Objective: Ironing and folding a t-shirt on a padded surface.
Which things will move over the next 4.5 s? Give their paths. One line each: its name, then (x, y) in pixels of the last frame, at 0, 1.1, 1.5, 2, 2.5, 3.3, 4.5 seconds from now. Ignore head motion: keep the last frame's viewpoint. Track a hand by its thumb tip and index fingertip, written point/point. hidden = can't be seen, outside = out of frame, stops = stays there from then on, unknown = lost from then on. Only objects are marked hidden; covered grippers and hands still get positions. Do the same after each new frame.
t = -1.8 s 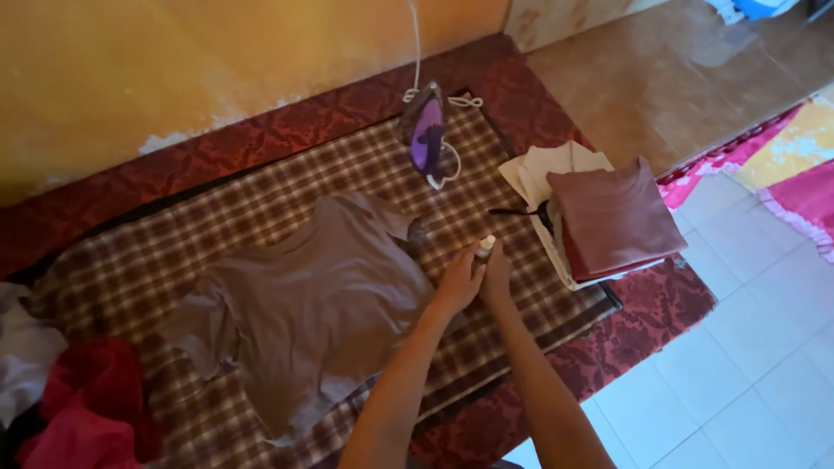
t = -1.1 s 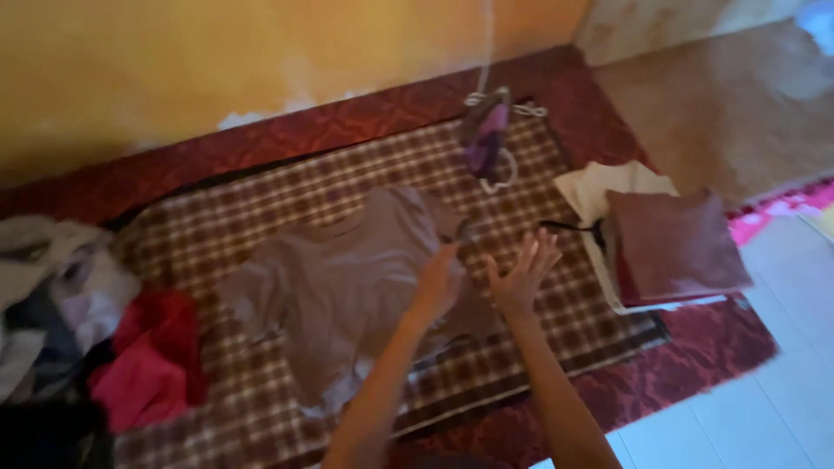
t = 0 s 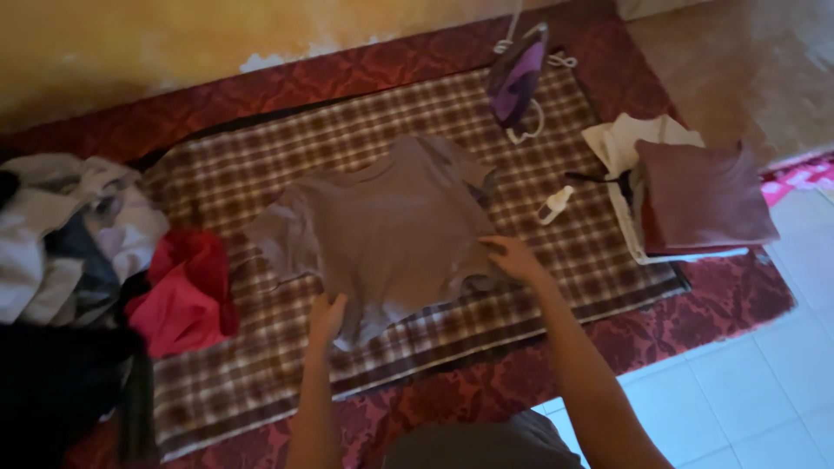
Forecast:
gray-brown t-shirt: (387, 234) (401, 270) (394, 279) (395, 268) (402, 271) (404, 274) (382, 276)
left hand: (345, 293)/(340, 292) (324, 326)/(296, 322) (288, 283)/(257, 264) (362, 216)/(362, 204) (416, 195)/(404, 164) (421, 198)/(423, 184) (491, 259)/(497, 239)
right hand: (488, 254)/(478, 236) (506, 289)/(509, 291) (482, 202)/(494, 206) (476, 188)/(478, 186) (479, 199)/(494, 160) (493, 192)/(507, 169) (483, 198)/(474, 180)

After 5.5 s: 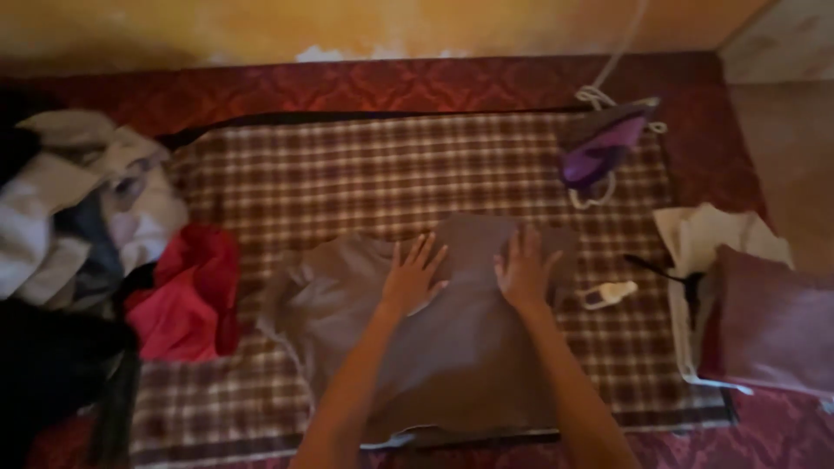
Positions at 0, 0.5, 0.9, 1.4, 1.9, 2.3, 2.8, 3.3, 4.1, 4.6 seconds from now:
gray-brown t-shirt: (433, 332) (433, 332) (441, 345) (433, 332) (428, 333) (415, 334) (424, 337) (431, 332) stops
left hand: (448, 282)/(446, 246) (389, 270)/(380, 239) (354, 247)/(351, 238) (331, 256)/(320, 265) (323, 276)/(319, 264) (301, 253)/(293, 255) (298, 256)/(287, 256) (335, 274)/(336, 261) (291, 259)/(282, 257) (296, 259)/(280, 259)
right hand: (498, 255)/(521, 230) (418, 280)/(425, 250) (371, 247)/(371, 226) (384, 231)/(384, 223) (364, 241)/(360, 240) (307, 297)/(316, 293) (298, 342)/(310, 339) (346, 293)/(345, 257) (329, 288)/(324, 266) (302, 346)/(301, 321)

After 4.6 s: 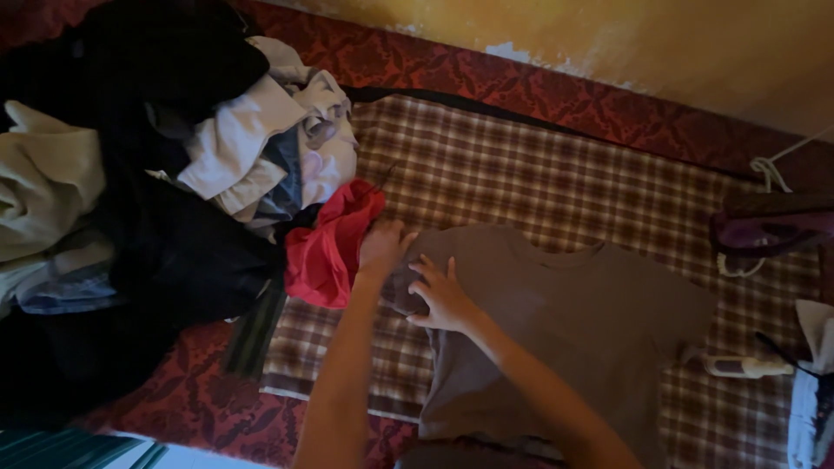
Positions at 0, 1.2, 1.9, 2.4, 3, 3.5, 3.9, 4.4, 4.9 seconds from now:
gray-brown t-shirt: (550, 339) (518, 327) (518, 327) (518, 327) (518, 327) (518, 327) (518, 327) (518, 327) (532, 339)
crumpled red garment: (332, 248) (257, 285) (265, 285) (147, 255) (104, 271) (76, 236) stops
left hand: (416, 234)/(399, 230) (311, 281)/(300, 246) (247, 297)/(228, 274) (133, 282)/(98, 253) (179, 261)/(127, 243) (256, 233)/(237, 214) (378, 232)/(367, 211) (434, 257)/(426, 239) (396, 234)/(387, 230)
right hand: (410, 318)/(413, 294) (306, 283)/(303, 238) (285, 260)/(278, 243) (181, 219)/(151, 197) (207, 254)/(181, 214) (313, 216)/(317, 184) (433, 226)/(442, 198) (473, 259)/(480, 235) (491, 229)/(491, 233)

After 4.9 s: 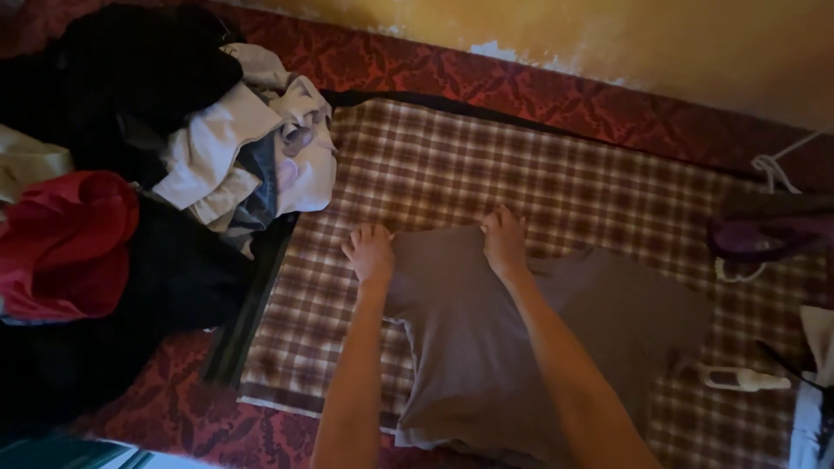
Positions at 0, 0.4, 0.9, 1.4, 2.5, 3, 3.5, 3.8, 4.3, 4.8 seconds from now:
purple iron: (771, 231) (771, 231) (771, 231) (771, 231) (771, 231) (757, 187) (635, 162) (490, 256) (453, 257) (422, 247)
left hand: (390, 235)/(381, 231) (392, 236)/(379, 228) (384, 235)/(373, 227) (438, 274)/(437, 247) (685, 250)/(677, 219) (768, 246)/(739, 205) (549, 217)/(551, 212) (390, 247)/(390, 239) (381, 264)/(369, 239) (376, 266)/(358, 241)
right hand: (487, 228)/(487, 232) (431, 264)/(432, 237) (390, 314)/(396, 308) (442, 288)/(445, 249) (719, 253)/(739, 240) (740, 215)/(736, 202) (629, 187)/(643, 174) (484, 248)/(490, 230) (445, 256)/(467, 247) (410, 251)/(430, 238)

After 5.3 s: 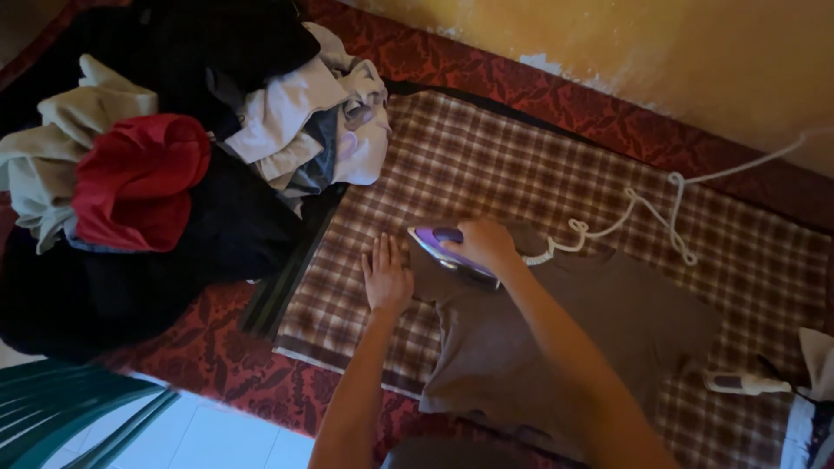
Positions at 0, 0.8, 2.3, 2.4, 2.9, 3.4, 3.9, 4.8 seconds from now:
purple iron: (456, 251) (460, 282) (480, 257) (486, 255) (508, 261) (531, 254) (547, 274) (632, 279)
left hand: (409, 269)/(390, 235) (403, 269)/(392, 244) (437, 255)/(428, 231) (445, 257)/(434, 232) (444, 260)/(430, 230) (449, 256)/(433, 227) (453, 256)/(435, 228) (503, 260)/(489, 232)
right hand: (443, 247)/(464, 241) (450, 280)/(470, 271) (466, 240)/(491, 241) (474, 237)/(499, 238) (498, 238)/(521, 248) (525, 235)/(548, 244) (536, 262)/(558, 263) (620, 274)/(639, 269)

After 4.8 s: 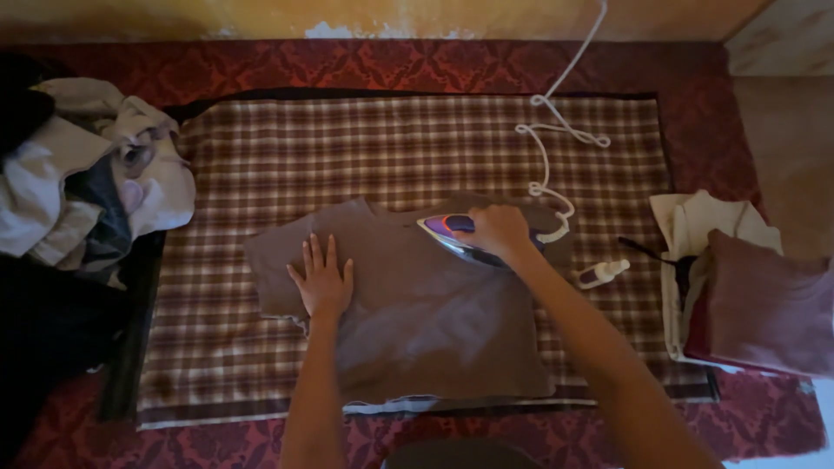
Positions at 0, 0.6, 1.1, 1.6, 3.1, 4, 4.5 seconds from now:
purple iron: (467, 237) (440, 228) (505, 229) (502, 226) (539, 229) (499, 217) (544, 227)
left hand: (350, 258)/(329, 234) (350, 259)/(330, 234) (360, 256)/(337, 231) (454, 250)/(440, 218) (450, 248)/(439, 217) (449, 246)/(435, 214) (523, 241)/(521, 230)
right hand: (455, 236)/(476, 223) (424, 234)/(448, 213) (496, 218)/(524, 208) (491, 216)/(520, 212) (531, 212)/(559, 221) (487, 207)/(514, 203) (538, 210)/(565, 216)

